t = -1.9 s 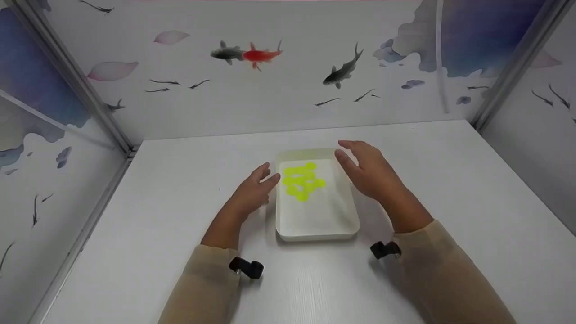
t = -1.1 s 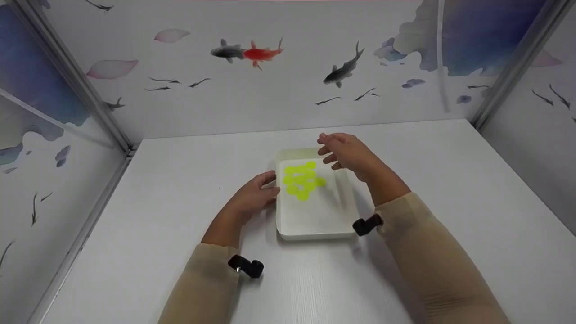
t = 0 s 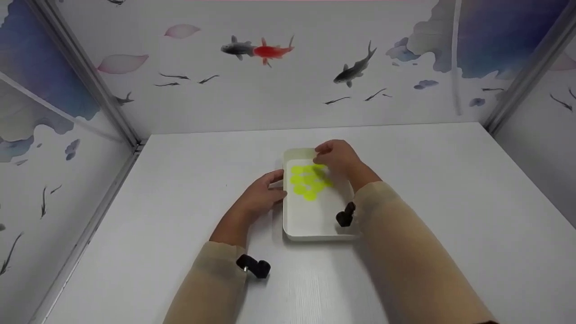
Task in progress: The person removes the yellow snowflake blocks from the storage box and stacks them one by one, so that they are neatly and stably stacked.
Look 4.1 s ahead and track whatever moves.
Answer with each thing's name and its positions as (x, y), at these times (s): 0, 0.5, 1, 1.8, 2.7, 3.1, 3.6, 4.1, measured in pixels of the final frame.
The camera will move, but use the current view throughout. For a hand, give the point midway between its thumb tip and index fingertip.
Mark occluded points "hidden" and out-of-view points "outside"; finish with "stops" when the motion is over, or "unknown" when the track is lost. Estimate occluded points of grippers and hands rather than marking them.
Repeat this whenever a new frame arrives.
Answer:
yellow snowflake block: (319, 167) (318, 167) (318, 166) (321, 162) (320, 160) (317, 156) (322, 146) (348, 148)
right hand: (319, 156) (325, 161) (323, 163) (327, 158) (325, 154) (322, 149) (330, 140) (356, 141)

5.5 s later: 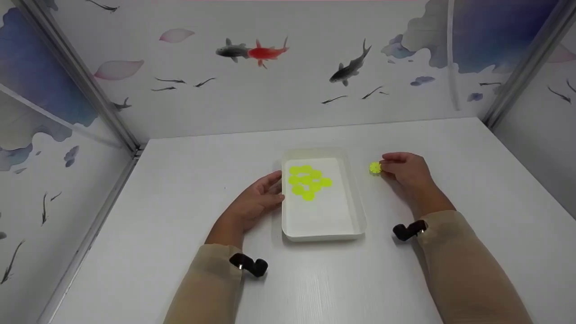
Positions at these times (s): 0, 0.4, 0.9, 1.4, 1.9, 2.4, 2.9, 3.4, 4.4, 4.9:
right hand: (384, 162) (383, 164) (385, 164) (385, 161) (372, 156) (348, 153) (324, 158) (323, 166) (328, 178) (328, 178)

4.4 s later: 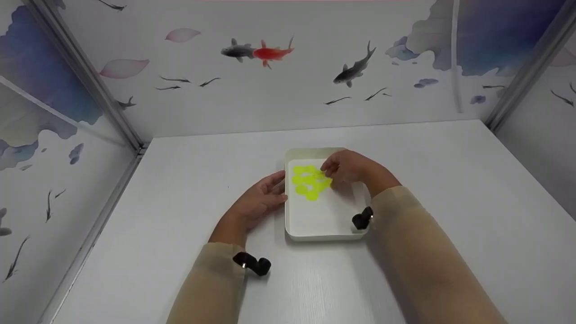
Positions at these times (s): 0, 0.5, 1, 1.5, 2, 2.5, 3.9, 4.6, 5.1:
yellow snowflake block: (328, 182) (328, 181) (328, 181) (321, 168) (332, 154) (364, 150) (378, 168) stops
right hand: (331, 178) (331, 179) (330, 176) (326, 166) (339, 151) (370, 148) (387, 166) stops

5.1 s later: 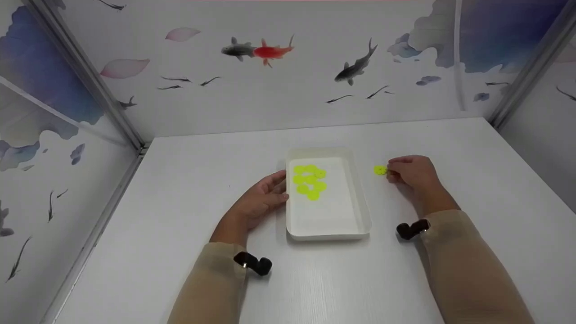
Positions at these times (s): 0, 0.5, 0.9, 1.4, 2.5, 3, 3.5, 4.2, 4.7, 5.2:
right hand: (391, 165) (386, 159) (374, 154) (359, 151) (320, 150) (320, 157) (323, 163) (324, 171) (325, 168) (324, 164)

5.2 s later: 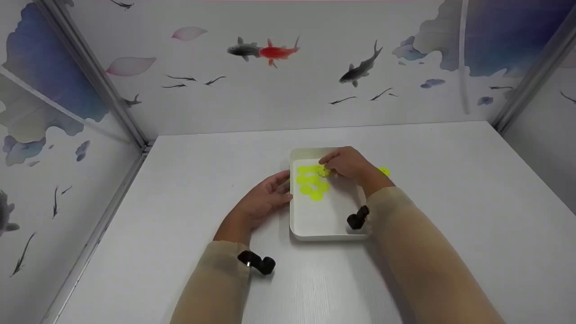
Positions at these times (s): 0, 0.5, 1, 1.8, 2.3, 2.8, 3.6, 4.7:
yellow snowflake block: (323, 171) (321, 159) (340, 150) (377, 153) (384, 158) (387, 166) (384, 170) (384, 171)
right hand: (327, 165) (326, 153) (345, 144) (381, 148) (390, 153) (395, 162) stops

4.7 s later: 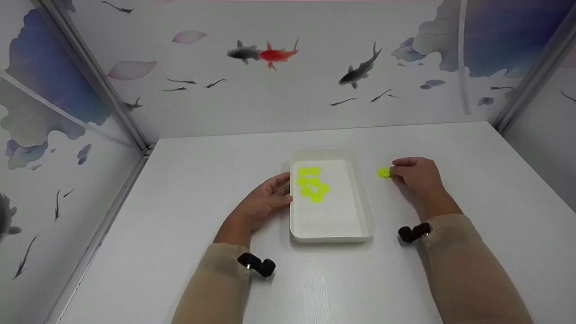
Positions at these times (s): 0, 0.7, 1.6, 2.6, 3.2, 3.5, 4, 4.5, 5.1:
right hand: (393, 168) (387, 159) (355, 156) (326, 167) (324, 177) (326, 181) (328, 187) stops

